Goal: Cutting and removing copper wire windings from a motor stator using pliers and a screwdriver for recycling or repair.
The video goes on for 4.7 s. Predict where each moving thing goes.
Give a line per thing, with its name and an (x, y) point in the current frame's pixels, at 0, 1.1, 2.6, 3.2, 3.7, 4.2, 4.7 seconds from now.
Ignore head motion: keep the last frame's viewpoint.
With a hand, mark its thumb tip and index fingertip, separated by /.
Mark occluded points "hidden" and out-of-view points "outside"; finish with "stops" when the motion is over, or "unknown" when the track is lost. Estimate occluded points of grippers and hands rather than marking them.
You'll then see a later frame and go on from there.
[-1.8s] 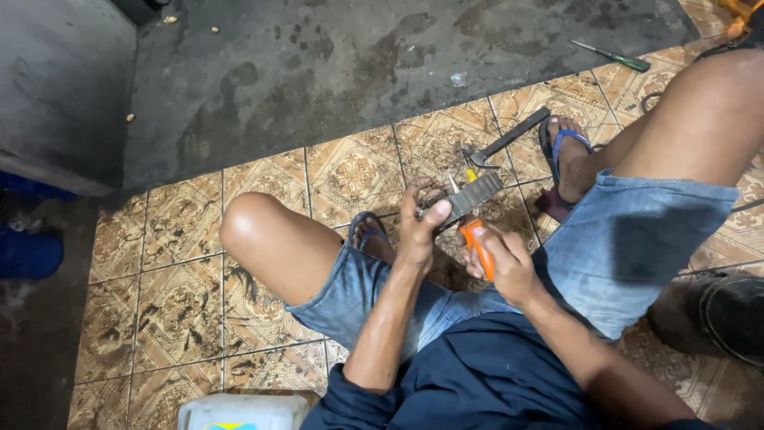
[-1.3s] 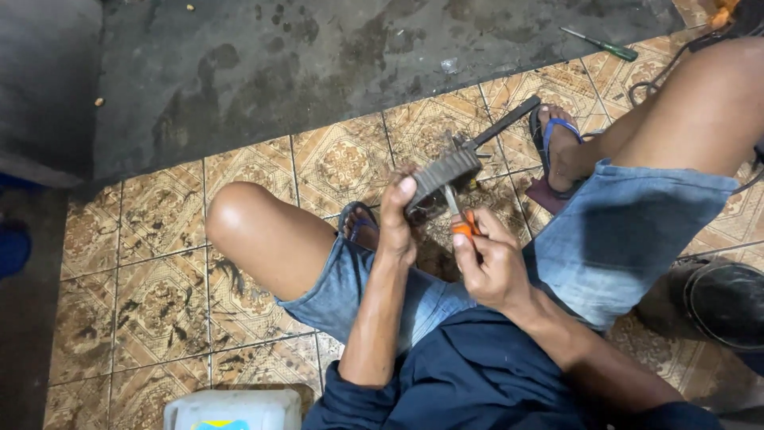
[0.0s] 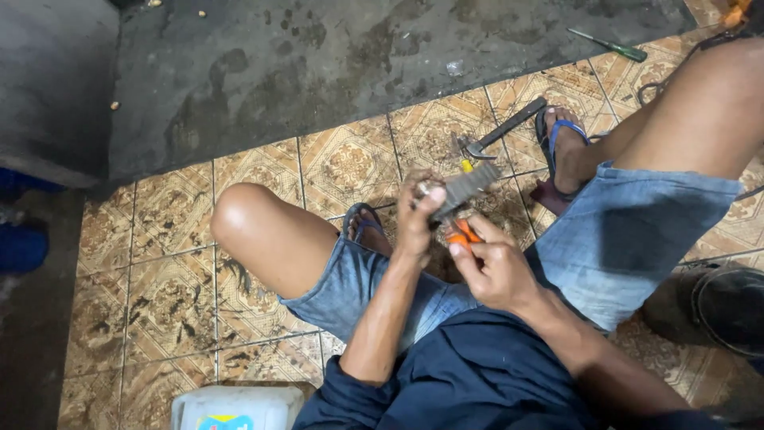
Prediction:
ring-shaped metal motor stator: (461, 191) (457, 195) (454, 216) (449, 220) (454, 228) (452, 222) (459, 229)
orange-handled needle-nose pliers: (457, 235) (438, 225) (495, 185) (507, 203) outside (619, 50) (546, 164)
left hand: (440, 191)/(431, 176) (431, 200)/(427, 179) (424, 238)/(439, 174) (425, 250)/(437, 174) (433, 261)/(448, 171) (434, 251)/(444, 177) (453, 266)/(446, 186)
right hand: (450, 249)/(464, 272) (440, 239)/(450, 280) (521, 185)/(576, 171) (550, 209)/(523, 214) (602, 11)/(581, 22) unknown

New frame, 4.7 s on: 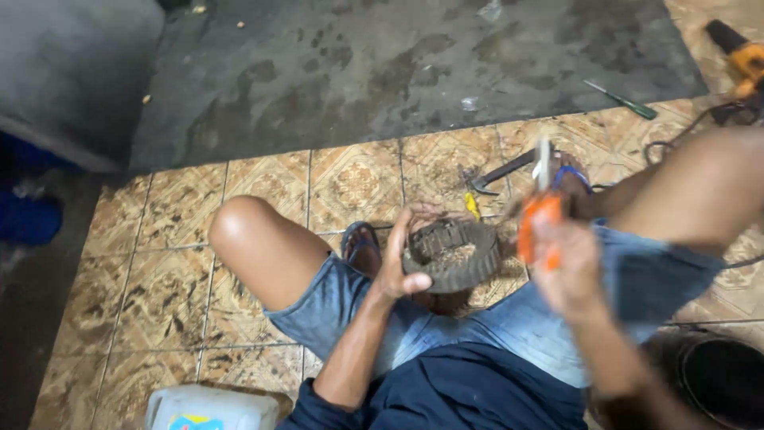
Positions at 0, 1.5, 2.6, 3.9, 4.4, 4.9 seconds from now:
ring-shaped metal motor stator: (451, 254) (489, 245) (470, 246) (422, 197) (446, 202) (449, 208)
orange-handled needle-nose pliers: (542, 205) (538, 255) (516, 260) (492, 254) (478, 261) (480, 262)
left hand: (440, 289)/(445, 211) (465, 233)/(444, 193) (467, 265)/(467, 223) (389, 203)/(414, 186) (407, 200)/(437, 195) (412, 213)/(435, 192)
right hand: (546, 214)/(549, 232) (529, 237)/(539, 243) (517, 241)/(522, 258) (507, 258)/(488, 252) (499, 258)/(480, 265) (500, 260)/(519, 295)

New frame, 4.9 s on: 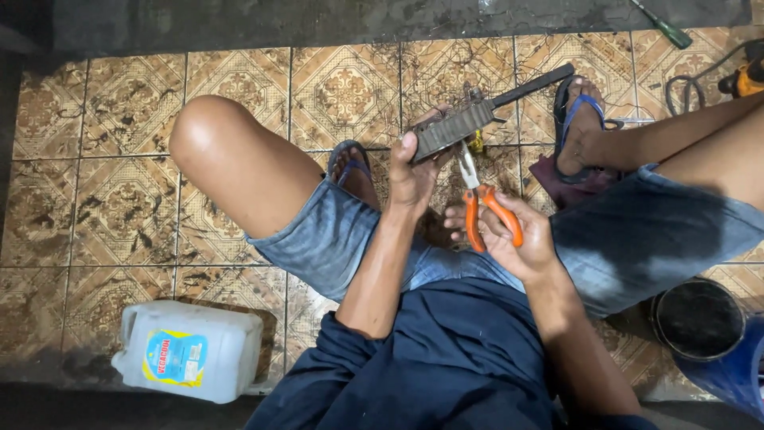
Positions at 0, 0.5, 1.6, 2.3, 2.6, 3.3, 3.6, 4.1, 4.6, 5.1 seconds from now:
ring-shaped metal motor stator: (451, 129) (438, 130) (463, 162) (431, 138) (436, 140) (447, 146) (453, 142) (453, 137) (429, 133) (450, 149)
orange-handled needle-nose pliers: (480, 195) (478, 199) (489, 206) (480, 203) (479, 203) (475, 207) (476, 207) (481, 210) (479, 207) (469, 210)
left hand: (408, 134)/(435, 108) (401, 154)/(427, 101) (450, 204)/(441, 109) (389, 163)/(410, 111) (402, 167)/(419, 113) (414, 172)/(430, 115) (419, 164)/(437, 113) (409, 156)/(441, 112) (366, 145)/(423, 112) (407, 174)/(435, 119)
right hand: (503, 193)/(518, 233) (505, 197)/(511, 233) (510, 205)/(519, 251) (490, 212)/(498, 251) (488, 213)/(471, 213) (483, 219)/(472, 230) (480, 218)/(473, 235) (489, 219)/(479, 229) (502, 206)/(517, 250) (458, 226)/(464, 244)

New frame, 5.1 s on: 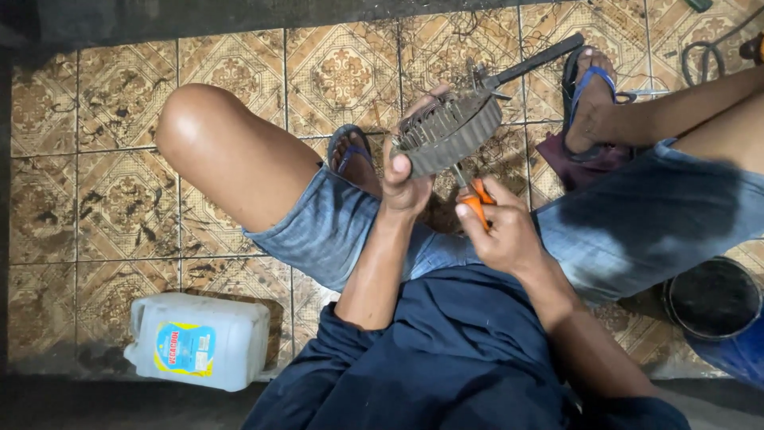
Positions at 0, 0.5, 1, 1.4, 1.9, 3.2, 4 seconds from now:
ring-shaped metal motor stator: (448, 131) (427, 113) (447, 114) (453, 117) (449, 113) (449, 127) (458, 141)
orange-handled needle-nose pliers: (469, 195) (475, 186) (466, 179) (467, 183) (477, 180) (472, 194) (502, 212)
left hand: (402, 161)/(431, 99) (357, 137)/(422, 92) (400, 139)/(429, 114) (411, 136)/(433, 106) (388, 126)/(430, 102) (409, 163)/(430, 101) (428, 190)/(431, 87)
right hand: (458, 212)/(464, 231) (502, 186)/(499, 222) (463, 192)/(471, 233) (457, 200)/(470, 218) (502, 178)/(492, 207) (468, 207)/(459, 201) (504, 226)/(508, 259)

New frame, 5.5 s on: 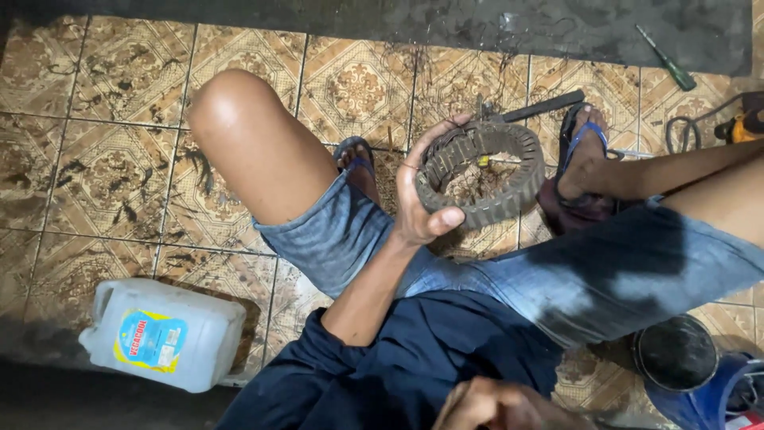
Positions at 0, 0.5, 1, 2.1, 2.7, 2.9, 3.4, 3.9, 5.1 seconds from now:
ring-shaped metal motor stator: (479, 174) (462, 170) (493, 195) (497, 232) (501, 230) (503, 226) (497, 219) (495, 232) (498, 230)
orange-handled needle-nose pliers: hidden (651, 388) hidden (507, 250) (512, 245) (512, 244) (495, 238) (490, 236) (493, 249)
left hand: (466, 216)/(459, 119) (453, 211)/(444, 122) (477, 248)/(468, 120) (466, 289)/(479, 146) (476, 286)/(476, 151) (484, 283)/(481, 151) (480, 269)/(469, 143) (458, 274)/(466, 157) (488, 290)/(471, 182)
right hand: outside (761, 331)/(714, 316) unknown

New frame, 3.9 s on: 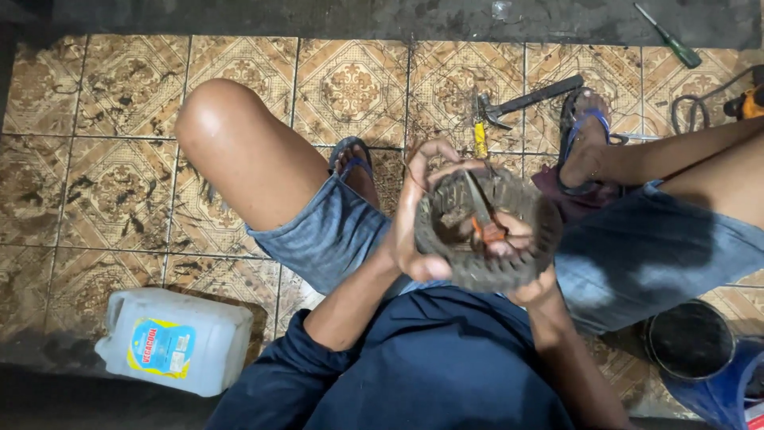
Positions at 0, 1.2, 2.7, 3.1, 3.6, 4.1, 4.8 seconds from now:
ring-shaped metal motor stator: (487, 229) (491, 227) (490, 214) (490, 221) (481, 210) (479, 213) (477, 219)
orange-handled needle-nose pliers: (489, 231) (495, 244) (487, 234) (473, 234) stops
left hand: (450, 275)/(455, 152) (484, 289)/(460, 178) (462, 254)/(448, 157) (467, 271)/(449, 162) (478, 263)/(447, 161) (474, 261)/(445, 162) (466, 269)/(445, 160)
right hand: (500, 250)/(479, 226) (526, 259)/(508, 252) (490, 251)/(486, 256) (514, 239)/(508, 259) (481, 257)/(472, 244) (483, 247)/(470, 244) (495, 233)/(466, 228)

